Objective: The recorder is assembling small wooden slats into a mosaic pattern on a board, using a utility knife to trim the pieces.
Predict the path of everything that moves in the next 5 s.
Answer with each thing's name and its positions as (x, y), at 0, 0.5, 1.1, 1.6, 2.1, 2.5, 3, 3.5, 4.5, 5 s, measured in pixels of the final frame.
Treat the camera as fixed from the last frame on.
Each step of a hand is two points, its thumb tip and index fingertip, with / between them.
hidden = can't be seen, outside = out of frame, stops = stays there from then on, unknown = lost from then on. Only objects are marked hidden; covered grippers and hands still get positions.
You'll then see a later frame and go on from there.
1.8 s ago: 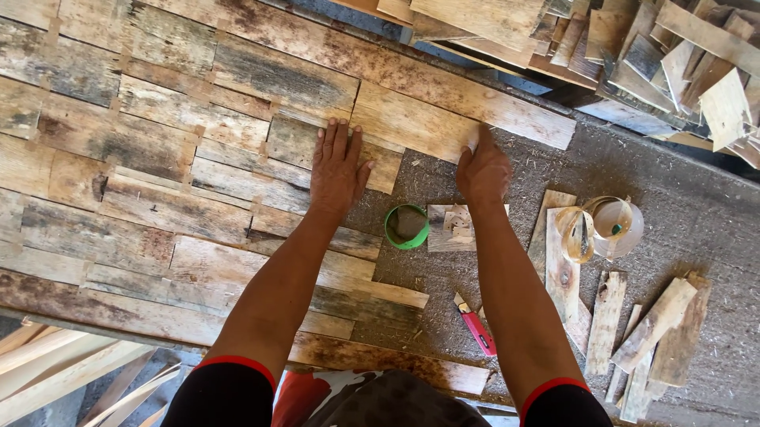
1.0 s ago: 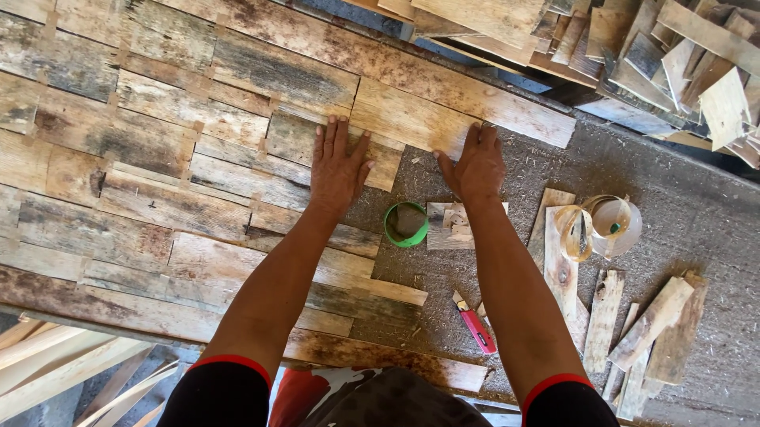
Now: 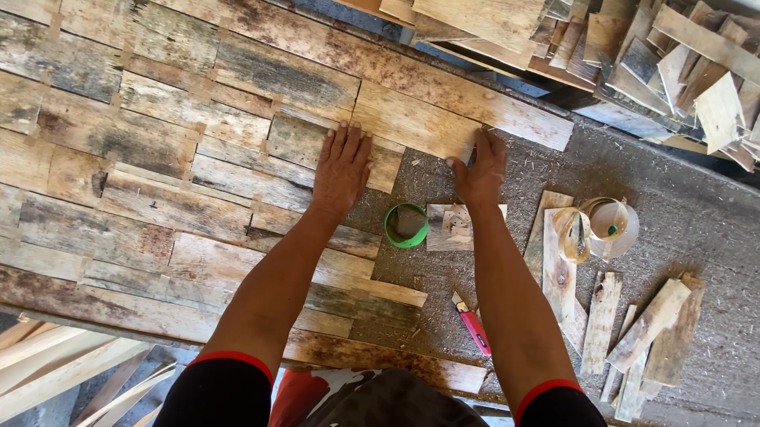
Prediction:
left hand: (372, 162)/(367, 133) (371, 162)/(369, 130) (372, 156)/(369, 131) (383, 143)/(386, 118) (375, 137)/(386, 118) (379, 128)/(388, 116) (373, 132)/(385, 117) (337, 282)/(329, 268) (353, 335)/(350, 322) (390, 311)/(389, 296)
right hand: (447, 162)/(479, 130) (448, 163)/(479, 131) (450, 162)/(481, 132) (449, 164)/(481, 131) (482, 176)/(507, 150) (490, 272)/(501, 260) (500, 315)/(512, 305) (486, 229)/(486, 223) (466, 207)/(466, 203) (470, 219)/(472, 216)

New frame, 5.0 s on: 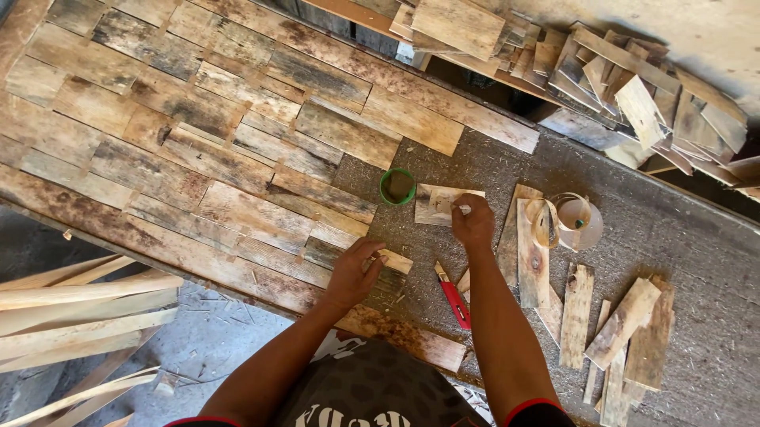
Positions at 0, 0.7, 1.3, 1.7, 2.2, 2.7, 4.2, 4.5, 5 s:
small strip of brown tape: (463, 209) (427, 213) (407, 201) (403, 196) (401, 190) stops
left hand: (384, 257)/(383, 245) (413, 220)/(409, 209) (401, 197)/(402, 195) (391, 191)/(397, 195) (395, 187)/(397, 185) (404, 183)/(377, 170) (392, 177)/(384, 160) (400, 186)/(394, 163) (397, 183)/(391, 160)
right hand: (455, 206)/(457, 203) (439, 209)/(437, 205) (424, 201)/(415, 196) (410, 199)/(412, 193) (408, 190)/(412, 186) (406, 184)/(421, 183) (413, 195)/(426, 186) (414, 191)/(426, 182) (404, 183)/(422, 179)

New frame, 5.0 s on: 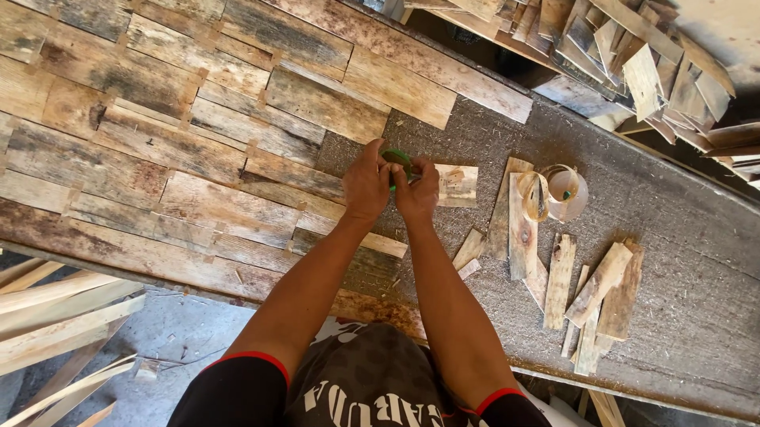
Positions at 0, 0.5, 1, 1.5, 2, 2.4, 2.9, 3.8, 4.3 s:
red utility knife: hidden hidden (442, 260) (461, 269) (473, 259) (458, 137) (389, 85) (385, 86) (385, 91)
small strip of brown tape: (393, 168) (392, 170) (385, 166) (343, 206) (325, 170) (334, 112) hidden hidden hidden
left hand: (387, 165)/(379, 140) (386, 167)/(380, 144) (381, 168)/(376, 153) (342, 200)/(341, 195) (324, 171)/(322, 164) (327, 113)/(333, 103) (335, 98)/(346, 75) stops
right hand: (395, 165)/(414, 159) (395, 167)/(406, 166) (444, 203)/(450, 197) (457, 285)/(473, 269) (467, 271)/(476, 262) (467, 149)/(464, 132) (414, 103)/(398, 80) (419, 108)/(395, 85) (417, 109)/(396, 90)

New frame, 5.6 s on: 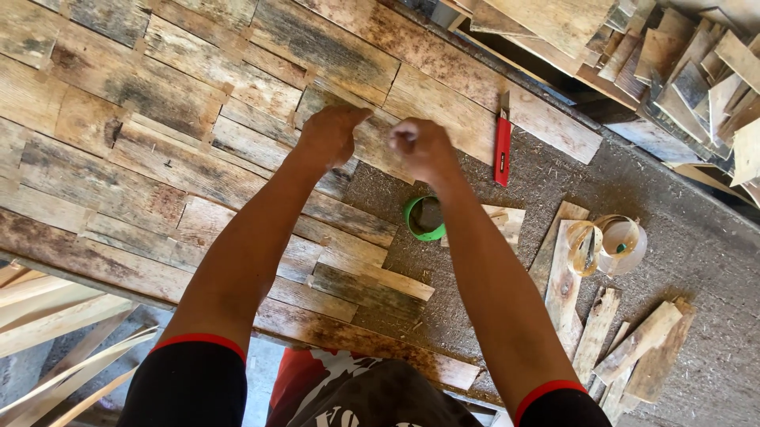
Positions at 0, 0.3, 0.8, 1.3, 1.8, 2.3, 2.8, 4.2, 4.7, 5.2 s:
small strip of brown tape: hidden (365, 133) (356, 137) (356, 140) (362, 133) (395, 121) (390, 113) (385, 106) stops
left hand: (344, 133)/(368, 111) (341, 136)/(368, 110) (342, 141)/(366, 111) (339, 136)/(367, 113) (347, 130)/(366, 112) (356, 134)/(366, 116) (357, 129)/(368, 113) (362, 133)/(379, 113) stops
right hand: (397, 140)/(392, 141) (369, 144)/(367, 147) (358, 137)/(352, 144) (364, 135)/(360, 139) (372, 133)/(370, 136) (410, 116)/(407, 114) (411, 124)/(400, 106) (396, 102)/(392, 99) (392, 94)/(397, 97) (379, 102)/(398, 100)

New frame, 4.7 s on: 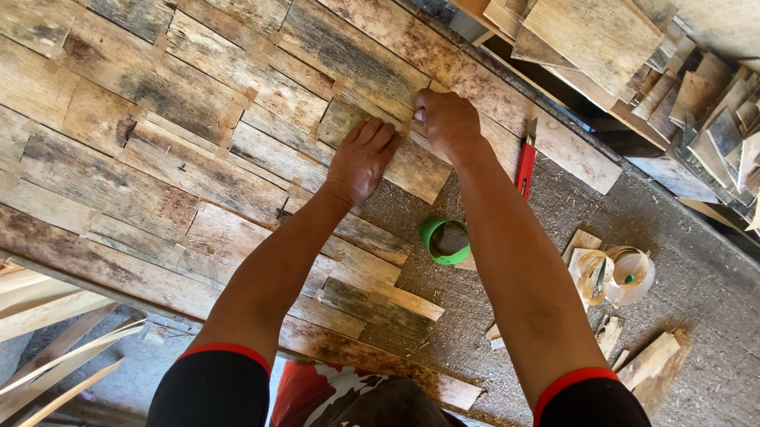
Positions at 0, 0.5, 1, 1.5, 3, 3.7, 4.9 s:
left hand: (387, 153)/(403, 133) (387, 154)/(402, 135) (387, 152)/(402, 132) (387, 155)/(403, 130) (388, 153)/(392, 140) (385, 158)/(397, 136) (382, 157)/(388, 141)
right hand: (419, 115)/(423, 117) (405, 122)/(424, 121) (407, 119)/(428, 115) (406, 127)/(425, 129) (401, 141)/(426, 124) (401, 127)/(421, 130) (394, 148)/(420, 123)

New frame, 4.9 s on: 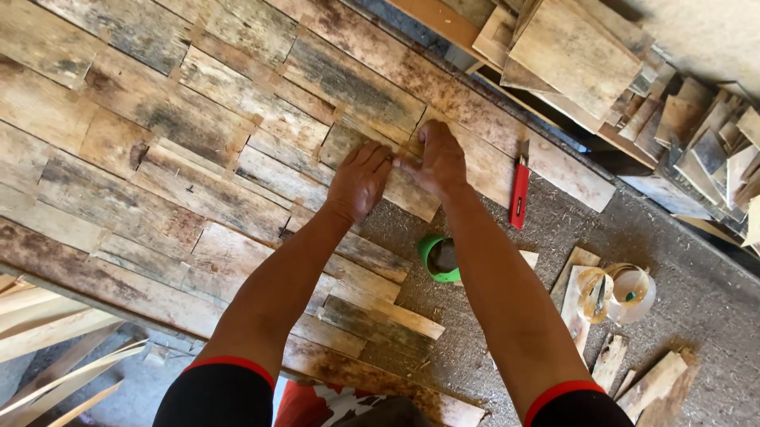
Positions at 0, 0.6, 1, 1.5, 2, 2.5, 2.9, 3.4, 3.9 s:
left hand: (385, 172)/(391, 157) (382, 171)/(386, 157) (382, 170)/(382, 163) (373, 213)/(379, 188) (386, 335)/(386, 324) (400, 356)/(396, 345) (382, 367)/(375, 361) (384, 360)/(376, 358) (384, 356)/(376, 354)
right hand: (396, 164)/(421, 139) (436, 133)/(434, 136) (511, 235)/(517, 234) (494, 369)/(495, 358) (532, 349)/(529, 348) (506, 299)/(515, 286) (524, 251)/(524, 239) (515, 249)/(519, 241) (512, 250)/(519, 242)

